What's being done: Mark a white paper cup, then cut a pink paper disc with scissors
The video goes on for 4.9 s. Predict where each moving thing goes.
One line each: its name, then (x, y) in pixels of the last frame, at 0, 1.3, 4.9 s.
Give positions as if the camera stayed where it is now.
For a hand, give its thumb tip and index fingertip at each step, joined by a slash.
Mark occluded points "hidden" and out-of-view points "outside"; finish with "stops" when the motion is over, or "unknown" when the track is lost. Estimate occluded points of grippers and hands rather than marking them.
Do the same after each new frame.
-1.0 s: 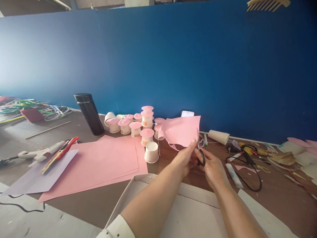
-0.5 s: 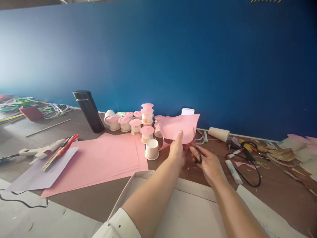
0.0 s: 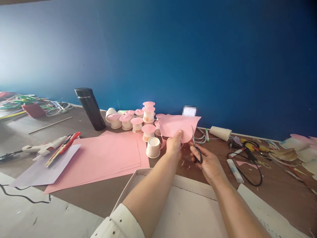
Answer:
pink paper sheet with curved cut edge: (179, 127) (180, 127) (184, 123)

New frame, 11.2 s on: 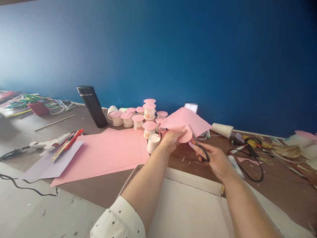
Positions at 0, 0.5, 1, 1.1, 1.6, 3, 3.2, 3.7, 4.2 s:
pink paper sheet with curved cut edge: (186, 122) (187, 122) (192, 122) (193, 122) (193, 122) (193, 123) (193, 123) (192, 125) (194, 126)
left hand: (188, 128)/(184, 126) (185, 126)/(183, 125) (182, 125)/(179, 123) (182, 125)/(179, 123) (182, 124)/(179, 123) (182, 125)/(177, 120) (182, 125)/(177, 120) (182, 125)/(177, 122) (183, 126)/(180, 125)

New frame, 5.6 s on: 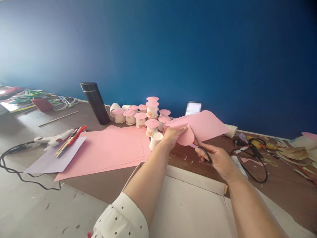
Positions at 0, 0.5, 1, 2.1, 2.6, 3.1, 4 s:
pink paper sheet with curved cut edge: (200, 126) (198, 125) hidden (210, 129) stops

